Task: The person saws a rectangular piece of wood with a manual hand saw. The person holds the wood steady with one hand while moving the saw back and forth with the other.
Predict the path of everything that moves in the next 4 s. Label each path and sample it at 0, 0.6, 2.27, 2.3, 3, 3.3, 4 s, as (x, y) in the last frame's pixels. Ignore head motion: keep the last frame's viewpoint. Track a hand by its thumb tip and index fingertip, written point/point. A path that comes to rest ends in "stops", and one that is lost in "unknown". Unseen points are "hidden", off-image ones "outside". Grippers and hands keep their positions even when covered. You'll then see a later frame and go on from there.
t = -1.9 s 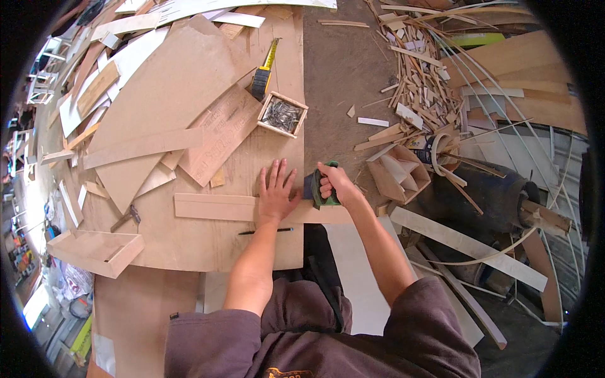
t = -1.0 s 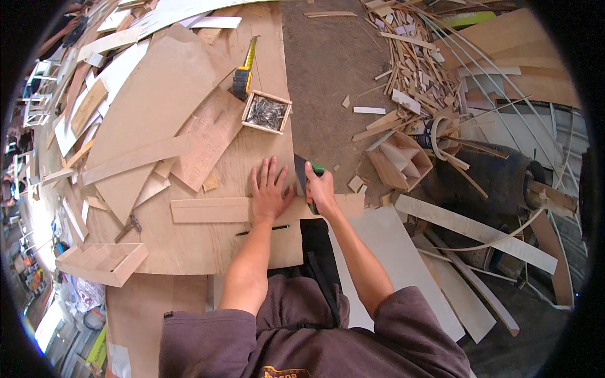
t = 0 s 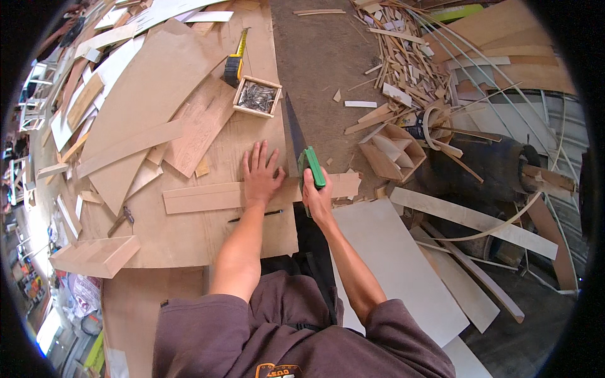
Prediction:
hand saw with green handle: (302, 151) (358, 188) (394, 154) (393, 154) (341, 188) (311, 200) (317, 199)
long rectangular wooden strip with pencil marks: (263, 193) (255, 190) (271, 185) (269, 187) (280, 180) (278, 178) (281, 183)
left hand: (279, 169)/(275, 149) (280, 168)/(274, 149) (275, 198)/(265, 173) (274, 199)/(264, 174) (289, 188)/(289, 166) (284, 176)/(290, 164) (284, 181)/(289, 170)
right hand: (307, 168)/(306, 175) (367, 204)/(363, 214) (396, 164)/(391, 172) (395, 164)/(390, 172) (343, 212)/(342, 216) (306, 228)/(315, 228) (307, 225)/(314, 229)

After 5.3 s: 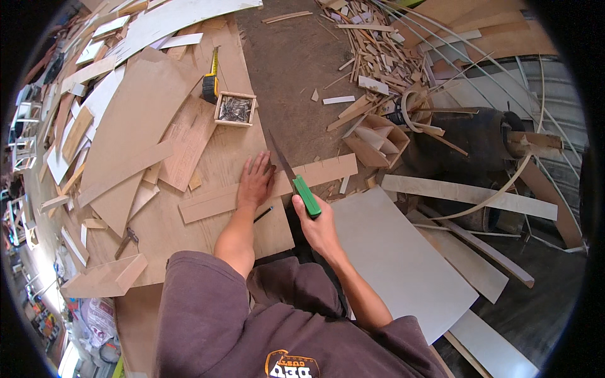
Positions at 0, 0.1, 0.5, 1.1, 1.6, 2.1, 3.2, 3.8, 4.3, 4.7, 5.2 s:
hand saw with green handle: (294, 178) (291, 173) (292, 196) (294, 185) (284, 174) (288, 174) (294, 178) (303, 188) (301, 194) (286, 159) (278, 145)
left hand: (273, 177)/(273, 166) (275, 176)/(274, 165) (272, 178)/(271, 164) (265, 176)/(261, 171) (263, 177)/(261, 173) (267, 176)/(263, 174) (269, 172)/(265, 173) (269, 172)/(264, 171) (269, 171)/(263, 170) (274, 180)/(268, 176) (271, 179)/(265, 176)
right hand: (293, 195)/(299, 205) (293, 193)/(300, 204) (285, 214)/(292, 217) (290, 204)/(296, 213) (283, 198)/(287, 204) (292, 189)/(293, 200) (303, 197)/(310, 213) (317, 205)/(322, 225) (312, 215)/(321, 230) (288, 144)/(297, 161) (282, 140)/(289, 156)

